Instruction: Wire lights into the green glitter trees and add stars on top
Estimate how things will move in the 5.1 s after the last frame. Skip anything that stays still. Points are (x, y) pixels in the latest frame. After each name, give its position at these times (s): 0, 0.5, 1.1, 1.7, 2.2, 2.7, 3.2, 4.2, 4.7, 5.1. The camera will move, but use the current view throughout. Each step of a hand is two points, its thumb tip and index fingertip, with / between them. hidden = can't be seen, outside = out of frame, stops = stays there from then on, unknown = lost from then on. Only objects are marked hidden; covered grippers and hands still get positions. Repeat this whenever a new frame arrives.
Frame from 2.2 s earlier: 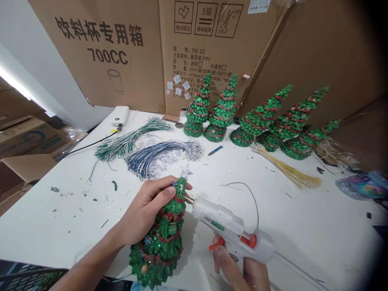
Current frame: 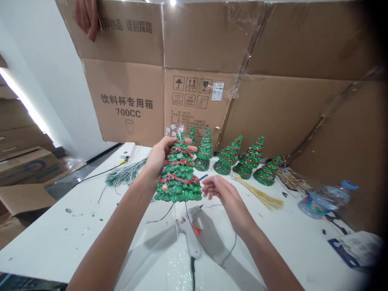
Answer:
green glitter tree with silver star: (179, 172) (186, 174) (226, 152) (221, 160) (225, 163) (227, 162) (224, 162) (220, 161) stops
left hand: (179, 138)/(193, 138) (188, 133)/(194, 139) (200, 170)/(203, 156) (200, 168)/(208, 160) (210, 173)/(203, 150) (227, 172)/(219, 165) (218, 163)/(216, 158) (214, 160)/(207, 154) (213, 160)/(210, 152) (213, 161)/(209, 152)
right hand: (214, 176)/(203, 186) (193, 147)/(181, 146) (250, 132)/(230, 131) (245, 147)/(240, 130) (285, 138)/(252, 140) (286, 141)/(255, 141) (275, 146)/(254, 140) (271, 147)/(248, 138) (271, 148)/(246, 140) (266, 147)/(245, 140)

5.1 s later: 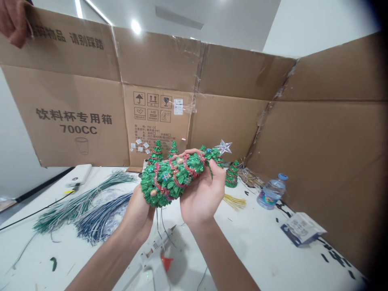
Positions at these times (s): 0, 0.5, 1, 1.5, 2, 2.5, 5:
left hand: (169, 177)/(168, 166) (166, 176)/(166, 167) (164, 175)/(165, 168) (168, 179)/(166, 168) (169, 177)/(165, 166) (166, 178)/(162, 164) (133, 157)/(153, 156)
right hand: (211, 158)/(192, 153) (213, 159)/(192, 154) (210, 160)/(191, 155) (212, 160)/(193, 156) (209, 160)/(191, 155) (206, 162)/(189, 157) (205, 165)/(187, 149)

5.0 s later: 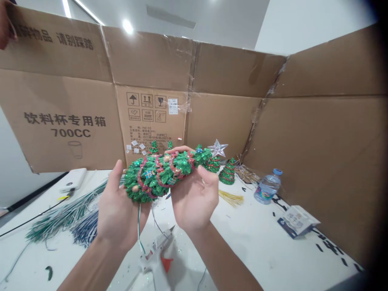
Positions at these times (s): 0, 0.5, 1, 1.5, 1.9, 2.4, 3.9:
left hand: (127, 160)/(148, 157) (118, 161)/(147, 159) (103, 155)/(145, 154) (93, 158)/(140, 149) (108, 160)/(148, 156) (127, 159)/(147, 157) (138, 161)/(146, 157)
right hand: (200, 163)/(181, 149) (205, 165)/(183, 153) (214, 168)/(190, 153) (214, 173)/(191, 157) (211, 173)/(191, 156) (207, 171)/(189, 155) (198, 168)/(182, 154)

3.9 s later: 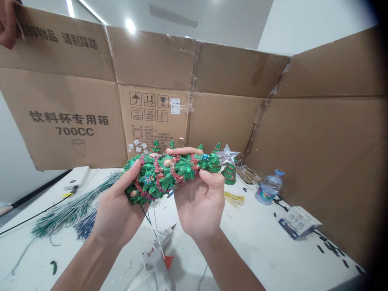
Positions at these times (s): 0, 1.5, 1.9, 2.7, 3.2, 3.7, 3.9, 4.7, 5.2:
green glitter tree with silver star: (165, 173) (166, 174) (170, 174) (157, 170) (112, 192) (110, 203) (115, 208) (123, 211) (124, 211)
white hot glue gun: (157, 255) (157, 255) (157, 255) (157, 255) (159, 256) (187, 230) (191, 233) (175, 225) (175, 225)
left hand: (141, 160)/(149, 155) (141, 162)/(150, 155) (144, 161)/(150, 154) (136, 161)/(145, 157) (92, 191)/(106, 180) (93, 200)/(104, 194) (99, 202)/(108, 198) (104, 207)/(114, 201) (103, 209)/(113, 203)
right hand: (201, 167)/(186, 153) (204, 165)/(184, 152) (206, 164)/(187, 153) (202, 160)/(184, 148) outside/(164, 267) (184, 240)/(186, 231) (181, 235)/(179, 235) (166, 223)/(159, 232) (166, 224)/(160, 231)

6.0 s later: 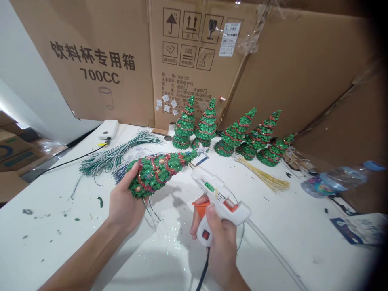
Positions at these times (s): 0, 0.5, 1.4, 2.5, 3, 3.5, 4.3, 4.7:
green glitter tree with silver star: (157, 172) (158, 173) (157, 172) (158, 172) (158, 172) (158, 172) (146, 166) (147, 167)
white hot glue gun: (219, 202) (218, 207) (217, 204) (220, 203) (219, 203) (217, 203) (207, 201) (187, 212)
left hand: (139, 162)/(147, 158) (141, 160)/(148, 159) (141, 163)/(150, 160) (140, 163)/(150, 161) (142, 162)/(149, 160) (142, 162)/(149, 161) (129, 160)/(143, 153) (131, 161)/(143, 154)
right hand: (209, 203)/(196, 204) (203, 209)/(193, 207) (206, 204)/(193, 201) (210, 206)/(195, 203) (211, 205)/(195, 204) (208, 202)/(193, 203) (203, 207)/(201, 210) (188, 217)/(190, 213)

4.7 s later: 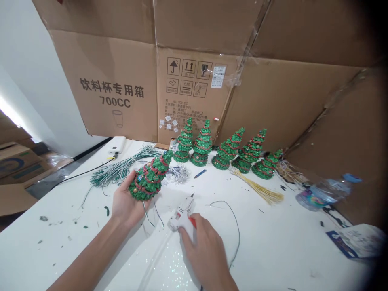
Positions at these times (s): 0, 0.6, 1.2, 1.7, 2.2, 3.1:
right hand: (186, 227)/(188, 222) (184, 172)/(189, 153) (184, 164)/(186, 159) (207, 147)/(205, 135) (195, 151)/(205, 157) (180, 166)/(182, 170)

